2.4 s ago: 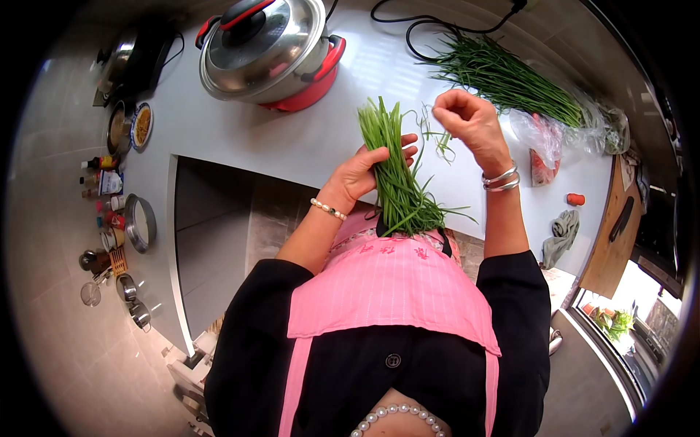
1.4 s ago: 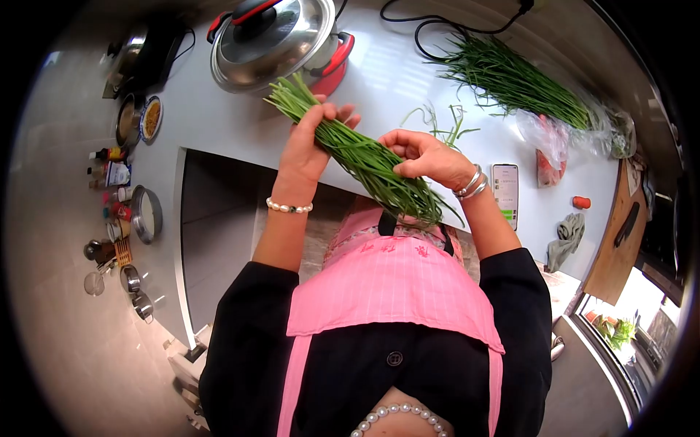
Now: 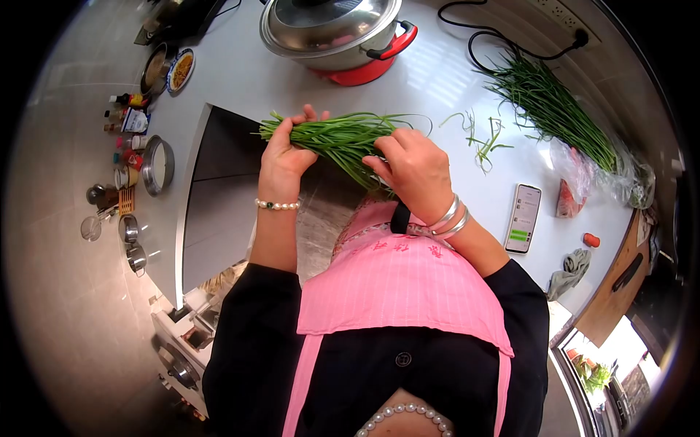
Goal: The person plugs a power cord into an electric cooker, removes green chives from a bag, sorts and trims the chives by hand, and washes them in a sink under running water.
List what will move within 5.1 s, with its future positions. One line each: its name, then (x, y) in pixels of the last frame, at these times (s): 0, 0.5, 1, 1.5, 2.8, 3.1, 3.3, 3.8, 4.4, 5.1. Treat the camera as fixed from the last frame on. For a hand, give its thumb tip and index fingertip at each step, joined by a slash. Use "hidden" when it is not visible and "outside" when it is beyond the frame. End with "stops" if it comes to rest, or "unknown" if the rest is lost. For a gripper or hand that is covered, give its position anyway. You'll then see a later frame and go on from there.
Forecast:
bunch of green chives: (341, 139) (344, 140) (350, 141) (348, 134) (330, 137) (324, 139) (317, 141) (284, 168) (253, 323) (245, 411)
left hand: (289, 118)/(294, 119) (294, 118)/(300, 120) (295, 126)/(290, 122) (279, 128)/(273, 130) (269, 141)/(262, 141) (258, 144)/(249, 146) (254, 146)/(245, 147) (229, 152)/(224, 155) (241, 313)/(229, 302) (237, 413)/(233, 408)
right hand: (376, 160)/(389, 155) (386, 158)/(390, 160) (451, 125)/(451, 125) (481, 135)/(483, 134) (405, 136)/(405, 136) (465, 136)/(464, 133) (461, 146)/(457, 140) (447, 144)/(443, 137) (256, 288)/(245, 277) (227, 400)/(224, 399)

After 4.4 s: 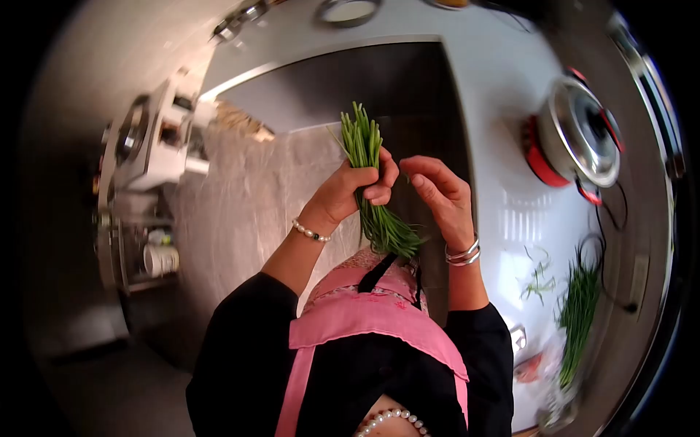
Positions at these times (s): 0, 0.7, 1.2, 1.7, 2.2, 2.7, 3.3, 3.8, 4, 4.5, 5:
bunch of green chives: (372, 197) (150, 234) (117, 230) (103, 247) (98, 240) (79, 261) (107, 259) stops
left hand: (376, 178)/(384, 158) (141, 227)/(143, 219) (115, 230)/(116, 227) (100, 246)/(101, 244) (98, 237)/(98, 237) (73, 267)/(74, 266) (104, 262)/(104, 262) (108, 256)/(108, 256) (113, 254)/(113, 255) (109, 255)/(110, 256) (105, 254)/(106, 253)
right hand: (416, 183)/(411, 164) (149, 207)/(148, 203) (109, 203)/(110, 203) (95, 226)/(96, 224) (95, 239)/(96, 237) (90, 232)/(91, 233) (104, 233)/(105, 235) (104, 244)/(106, 245) (105, 259)/(105, 259) (104, 261)/(106, 262) (106, 256)/(108, 256)

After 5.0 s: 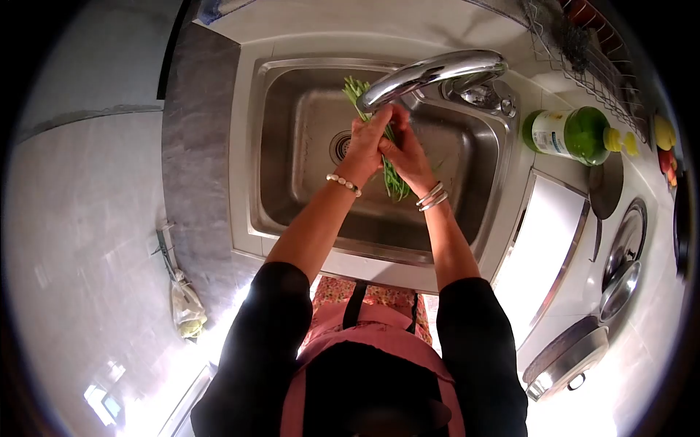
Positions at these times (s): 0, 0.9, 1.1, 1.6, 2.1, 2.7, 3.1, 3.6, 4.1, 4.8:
bunch of green chives: (385, 140) (381, 142) (396, 160) (373, 147) (377, 155) (377, 149) (387, 151) (353, 124) (374, 146) (364, 150)
left hand: (393, 106)/(399, 114) (380, 119)/(382, 120) (390, 139)/(395, 131) (338, 92)/(343, 99) (373, 126)/(371, 126) (364, 95)/(370, 106) (345, 115)/(379, 111) (323, 78)/(332, 84) (386, 128)/(386, 124) (374, 127)/(370, 134)
right hand: (383, 138)/(379, 130) (377, 154)/(381, 137) (383, 170)/(382, 168) (398, 179)/(395, 182) (393, 167)/(399, 145) (373, 166)/(381, 164) (374, 153)/(376, 158) (387, 169)/(389, 177) (400, 151)/(404, 129) (344, 99)/(343, 100)

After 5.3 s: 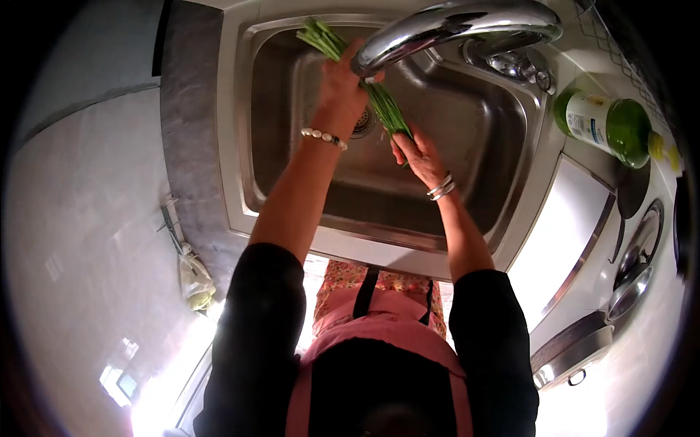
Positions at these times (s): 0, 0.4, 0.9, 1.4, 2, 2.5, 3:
bunch of green chives: (374, 90) (393, 125) (383, 118) (401, 118) (357, 88) (380, 107) (321, 127)
left hand: (365, 66)/(355, 44) (390, 93)/(391, 86) (377, 90)/(385, 73) (403, 86)/(405, 77) (335, 25)/(343, 27) (391, 80)/(398, 86) (324, 93)/(321, 108)
right hand: (393, 140)/(392, 137) (416, 138)/(423, 113) (387, 107)/(379, 115) (400, 101)/(386, 114) (406, 153)/(405, 150) (525, 117)/(529, 108) (483, 137)/(495, 110)

